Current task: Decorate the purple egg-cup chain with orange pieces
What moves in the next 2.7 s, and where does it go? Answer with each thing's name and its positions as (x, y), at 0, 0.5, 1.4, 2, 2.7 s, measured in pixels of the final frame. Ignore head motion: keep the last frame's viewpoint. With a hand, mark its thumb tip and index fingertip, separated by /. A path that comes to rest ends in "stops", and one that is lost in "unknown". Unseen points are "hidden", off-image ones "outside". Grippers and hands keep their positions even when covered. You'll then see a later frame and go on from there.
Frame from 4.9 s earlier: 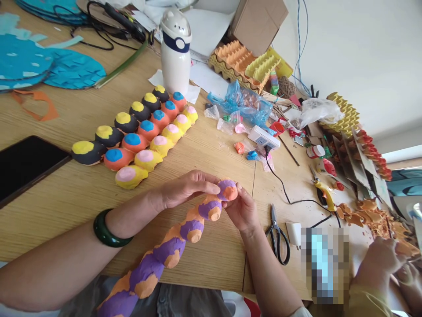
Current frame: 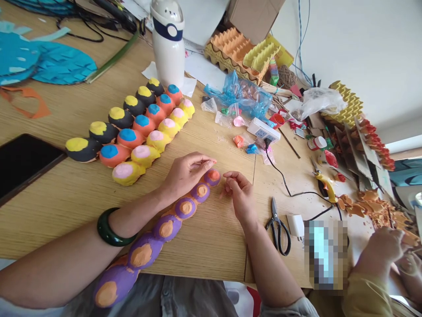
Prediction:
purple and orange egg-cup chain: (167, 228) (167, 228) (167, 234) (167, 235) (167, 237)
left hand: (216, 163)/(216, 164) (217, 178)/(224, 154) (216, 179)/(237, 174) (215, 183)/(234, 180) (224, 169)/(227, 186)
right hand: (226, 177)/(224, 177) (225, 176)/(223, 175) (234, 179)/(227, 186) (236, 180)/(228, 186) (234, 182)/(229, 191)

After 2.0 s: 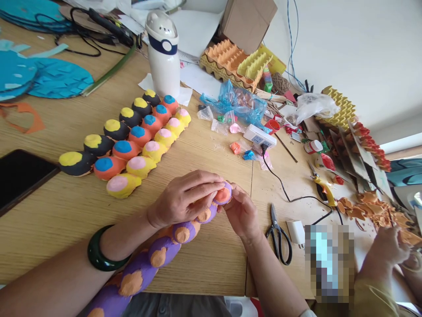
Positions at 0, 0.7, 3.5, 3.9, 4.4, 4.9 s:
purple and orange egg-cup chain: (162, 250) (162, 253) (154, 256) (164, 257) (160, 261) (156, 261)
left hand: (211, 193)/(230, 191) (220, 179)/(223, 196) unknown
right hand: (232, 190)/(225, 196) (231, 191)/(226, 201) (225, 194)/(220, 203) (228, 191)/(221, 198) (227, 196)/(220, 202) (221, 195)/(215, 201)

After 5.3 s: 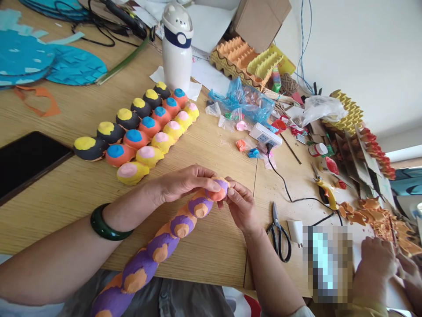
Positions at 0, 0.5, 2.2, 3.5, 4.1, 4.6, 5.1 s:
purple and orange egg-cup chain: (162, 247) (161, 247) (164, 246) (177, 228) stops
right hand: (228, 188)/(222, 195) (229, 189)/(223, 196) (225, 185)/(221, 195) (235, 175)/(231, 177) (232, 177)/(226, 181) (232, 178)/(225, 187) (233, 178)/(225, 189)

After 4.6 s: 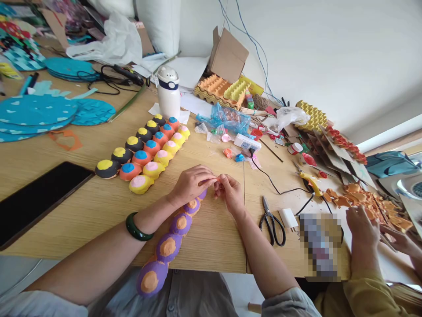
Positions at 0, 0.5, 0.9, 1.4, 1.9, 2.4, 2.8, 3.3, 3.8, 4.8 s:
right hand: (221, 173)/(217, 183) (221, 172)/(218, 185) (219, 174)/(217, 185) (219, 174)/(216, 186) (221, 174)/(217, 185) (220, 176)/(216, 185) (223, 173)/(220, 177) (224, 176)/(222, 175) (222, 179)/(219, 177) (225, 173)/(218, 177)

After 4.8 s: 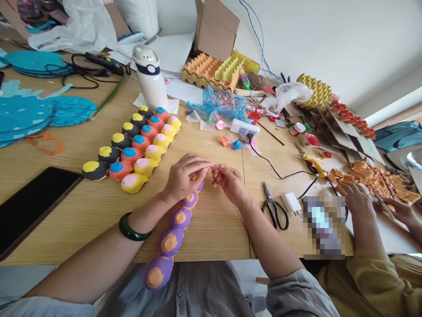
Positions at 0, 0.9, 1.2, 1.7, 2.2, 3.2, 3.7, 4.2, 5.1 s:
purple and orange egg-cup chain: (181, 217) (180, 221) (181, 222) (187, 227) (185, 230) (149, 212) (154, 218) (159, 224) (169, 222)
left hand: (207, 168)/(215, 166) (203, 161)/(202, 160) (204, 166)/(205, 156) (205, 164)/(204, 157) (205, 164)/(207, 158) (206, 159)/(208, 162) unknown
right hand: (220, 165)/(214, 169) (214, 169)/(211, 168) (216, 168)/(213, 166) (216, 173)/(208, 163) (217, 174)/(208, 162) (218, 174)/(208, 162) (219, 170)/(215, 158) (213, 168)/(211, 175) (210, 170)/(212, 178)

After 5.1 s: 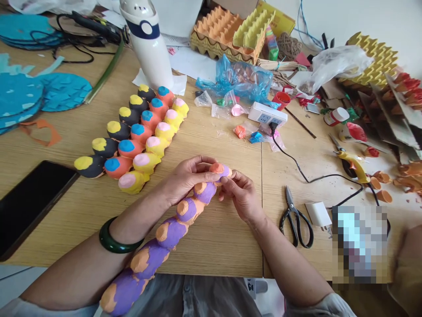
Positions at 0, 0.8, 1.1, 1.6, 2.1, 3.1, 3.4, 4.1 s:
purple and orange egg-cup chain: (171, 232) (173, 229) (171, 230) (175, 233) (179, 249) (187, 248) (187, 249) (184, 242)
small piece of orange clay: (216, 168) (217, 168) (216, 169) (220, 166) (221, 170) stops
left hand: (224, 176)/(216, 166) (223, 174)/(218, 165) (223, 172)/(218, 166) (218, 173)/(220, 159) (222, 178)/(219, 163) (218, 170)/(223, 163) (220, 175)/(223, 162) (220, 177)/(222, 162)
right hand: (221, 177)/(223, 185) (221, 177)/(224, 185) (219, 178)/(223, 186) (228, 174)/(231, 185) (228, 177)/(229, 186) (229, 177)/(233, 185) stops

